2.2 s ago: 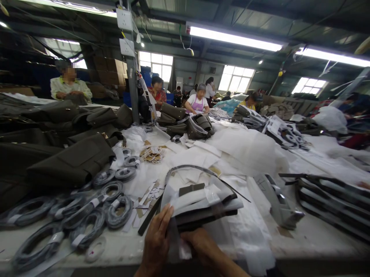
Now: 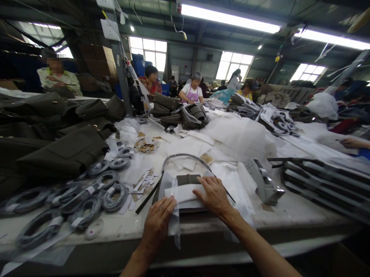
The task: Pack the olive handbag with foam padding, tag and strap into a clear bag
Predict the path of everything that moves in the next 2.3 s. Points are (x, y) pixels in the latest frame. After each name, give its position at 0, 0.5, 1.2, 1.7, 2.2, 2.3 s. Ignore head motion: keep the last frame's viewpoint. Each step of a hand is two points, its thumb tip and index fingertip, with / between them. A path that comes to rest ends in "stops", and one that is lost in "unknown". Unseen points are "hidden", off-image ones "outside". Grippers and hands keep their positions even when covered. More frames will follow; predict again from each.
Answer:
left hand: (165, 212)/(176, 201) (166, 213)/(175, 203) (171, 210)/(175, 204) stops
right hand: (194, 190)/(196, 180) (181, 225)/(171, 208) (186, 246)/(181, 242) (177, 235)/(171, 240) (177, 258)/(172, 265) (178, 256)/(171, 262)

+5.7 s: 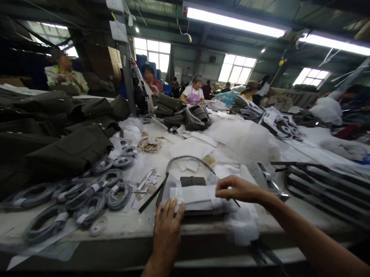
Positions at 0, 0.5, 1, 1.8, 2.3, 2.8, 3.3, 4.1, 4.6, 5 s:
olive handbag wrapped in white foam padding: (195, 195) (195, 195) (195, 195) (191, 195) (192, 187) (187, 189) (193, 200) (195, 203) stops
left hand: (173, 217)/(184, 203) (177, 216)/(184, 203) (175, 217)/(184, 204) (208, 208)/(205, 185) unknown
right hand: (221, 195)/(222, 200) (181, 205)/(182, 199) (177, 196)/(178, 187) (211, 188)/(210, 179) (201, 195)/(206, 185) (200, 198)/(200, 188) (202, 235)/(196, 198) (179, 176)/(173, 163) (179, 171)/(181, 170) (179, 170)/(181, 170)

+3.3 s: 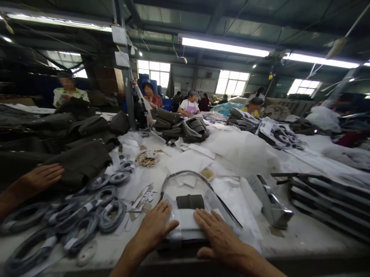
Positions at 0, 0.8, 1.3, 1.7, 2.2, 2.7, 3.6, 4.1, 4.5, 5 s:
brown paper hang tag with string: hidden hidden hidden hidden (149, 156) (150, 160) (159, 174) (176, 185) (166, 179) (173, 193)
left hand: (173, 224)/(171, 209) (165, 188)/(167, 184) (170, 195)/(170, 190) (154, 167)/(153, 165) (150, 157)/(147, 160) (153, 157)/(151, 160) (153, 168)/(154, 172) (173, 182)/(175, 191) (170, 188)/(169, 161) (177, 193)/(184, 191)
right hand: (200, 264)/(193, 218) (176, 193)/(170, 178) (177, 187)/(179, 186) (177, 186)/(179, 186) (176, 185)/(178, 185) (163, 166)/(163, 162) (159, 169)/(161, 176) (170, 165)/(170, 172) (168, 170)/(168, 175) (179, 161)/(175, 170)

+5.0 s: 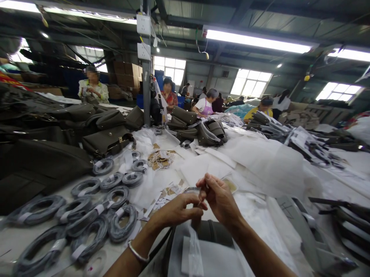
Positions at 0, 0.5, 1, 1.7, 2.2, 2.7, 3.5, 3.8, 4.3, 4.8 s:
olive handbag wrapped in white foam padding: (211, 249) (211, 249) (211, 249) (211, 249) (211, 249) (211, 249) (211, 249) (211, 249) (211, 249) (209, 241)
brown paper hang tag with string: (198, 215) (196, 214) (200, 218) (188, 206) (184, 195) (175, 202) (174, 203) (174, 197) (160, 214) (159, 215)
left hand: (202, 213)/(209, 211) (180, 203)/(183, 205) (177, 202)/(178, 204) (175, 192)/(172, 198) (181, 198)/(180, 198) (177, 191)/(176, 195) (175, 198)/(173, 202) (172, 192)/(170, 196) (170, 190)/(170, 195) (176, 198)/(173, 202)
right hand: (208, 174)/(200, 184) (187, 210)/(186, 212) (182, 208)/(182, 211) (194, 207)/(193, 207) (185, 198)/(186, 192) (175, 200)/(176, 198) (178, 198)/(178, 200) (177, 199)/(175, 191) (181, 201)/(178, 198) (184, 193)/(181, 189)

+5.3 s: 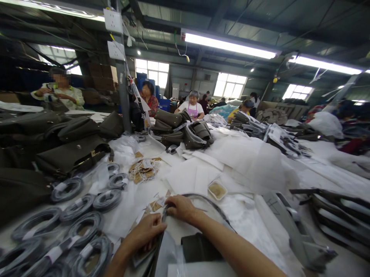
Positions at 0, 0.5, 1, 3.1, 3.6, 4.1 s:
olive handbag wrapped in white foam padding: (202, 260) (204, 263) (204, 258) (205, 275) stops
coiled strap in plastic wrap: (92, 259) (92, 259) (92, 259) (180, 229) (176, 232) (173, 236)
left hand: (167, 224)/(160, 229) (164, 216)/(166, 209) (167, 217)/(170, 213) (172, 212)/(176, 212) unknown
right hand: (168, 213)/(164, 205) (214, 204)/(211, 198) (207, 196)/(208, 200) (184, 215)/(183, 213) (151, 218)/(145, 221) (133, 221)/(132, 222)

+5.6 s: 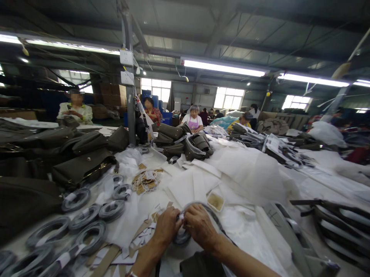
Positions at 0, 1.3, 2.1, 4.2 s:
olive handbag wrapped in white foam padding: (202, 268) (206, 247) (207, 254) (208, 242)
left hand: (178, 220)/(180, 217) (183, 214)/(179, 217) (186, 221)/(181, 217) unknown
right hand: (185, 225)/(184, 226) (178, 221)/(180, 222) (182, 219)/(185, 218) (180, 226)/(177, 220)

